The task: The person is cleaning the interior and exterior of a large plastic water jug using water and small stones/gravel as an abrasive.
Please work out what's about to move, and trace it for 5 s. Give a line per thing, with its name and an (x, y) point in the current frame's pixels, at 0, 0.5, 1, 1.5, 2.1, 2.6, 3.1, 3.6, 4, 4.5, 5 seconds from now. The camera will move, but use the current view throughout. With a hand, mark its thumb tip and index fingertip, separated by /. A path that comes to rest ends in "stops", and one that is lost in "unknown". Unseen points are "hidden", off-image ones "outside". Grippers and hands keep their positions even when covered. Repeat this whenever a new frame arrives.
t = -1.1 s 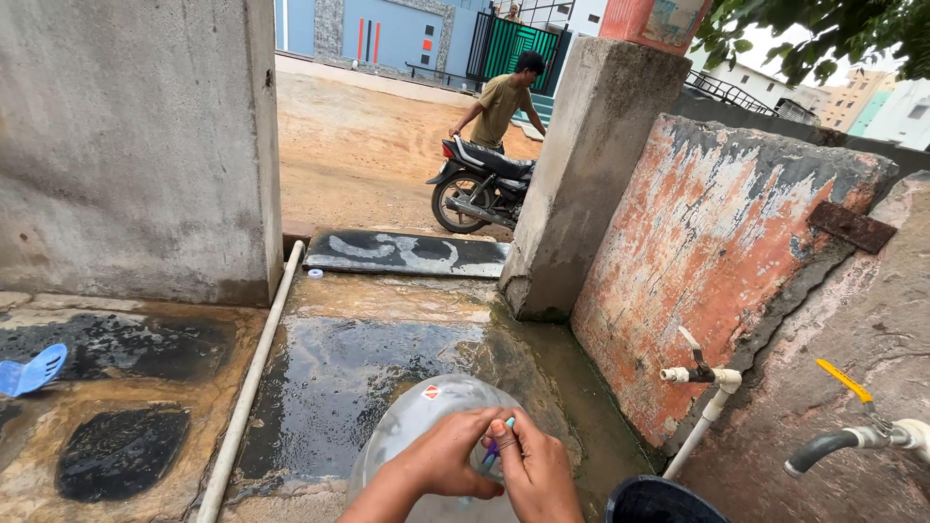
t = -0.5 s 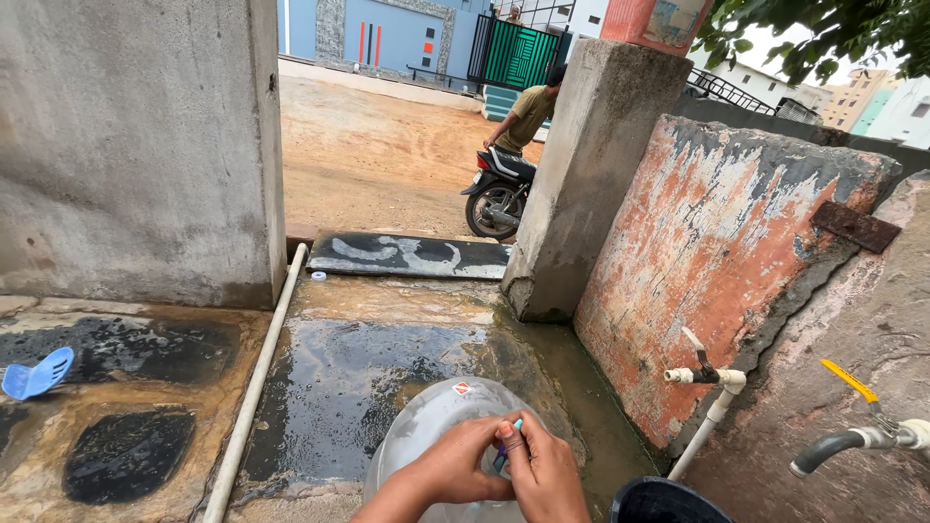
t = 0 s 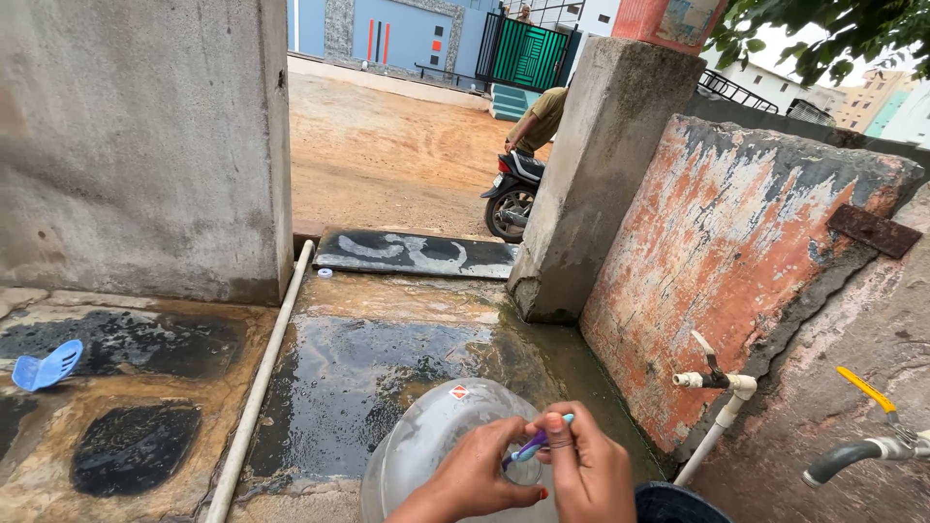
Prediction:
large translucent plastic water jug: (455, 462) (463, 457) (473, 453) (464, 457) (463, 454) (462, 455) (467, 456) (458, 456) (459, 452) (462, 456) (453, 452)
purple and teal toothbrush: (532, 443) (529, 449) (513, 443) (507, 451) (532, 444) (513, 447) (506, 452) (504, 455) (529, 440) (502, 452) (509, 438)
left hand: (540, 491)/(529, 442) (531, 489)/(530, 438) (522, 459)/(510, 420) (527, 485)/(524, 444) (523, 480)/(512, 442) (523, 479)/(513, 441) (525, 481)/(517, 442) (524, 479)/(519, 438) (520, 476)/(513, 436) (520, 478)/(517, 435) (513, 458)/(493, 407)
right hand: (545, 414)/(534, 426) (551, 413)/(541, 422) (520, 418)/(513, 434) (516, 422)/(512, 441) (553, 407)/(533, 430) (529, 410)/(519, 431) (509, 421)/(508, 436) (504, 424)/(501, 437) (558, 406)/(538, 424) (503, 421)/(501, 432) (517, 413)/(507, 424)

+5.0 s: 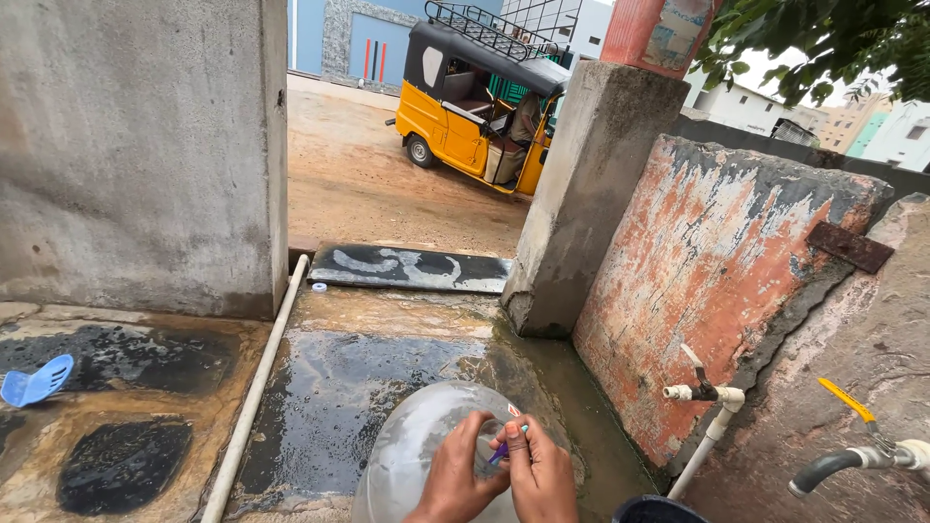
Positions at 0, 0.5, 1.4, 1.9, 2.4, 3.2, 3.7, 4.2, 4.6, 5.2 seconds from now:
large translucent plastic water jug: (449, 462) (464, 463) (455, 465) (453, 466) (459, 470) (464, 469) (464, 471) (466, 472) (465, 472) (456, 469)
purple and teal toothbrush: (504, 447) (495, 450) (498, 452) (494, 454) (513, 451) (526, 451) (508, 460) (489, 455) (491, 454) (506, 458)
left hand: (508, 468)/(488, 417) (511, 471)/(505, 436) (512, 470)/(488, 420) (504, 495)/(513, 417) (523, 494)/(513, 458) (514, 491)/(504, 460) (516, 491)/(504, 461) (510, 472)/(493, 466) (512, 466)/(497, 463) (521, 494)/(520, 426)
right hand: (512, 423)/(502, 434) (506, 423)/(497, 442) (506, 416)/(498, 438) (505, 424)/(493, 440) (522, 420)/(511, 439) (538, 419)/(519, 440) (525, 427)/(513, 447) (483, 444)/(490, 459) (484, 442)/(491, 460) (510, 434)/(507, 447)

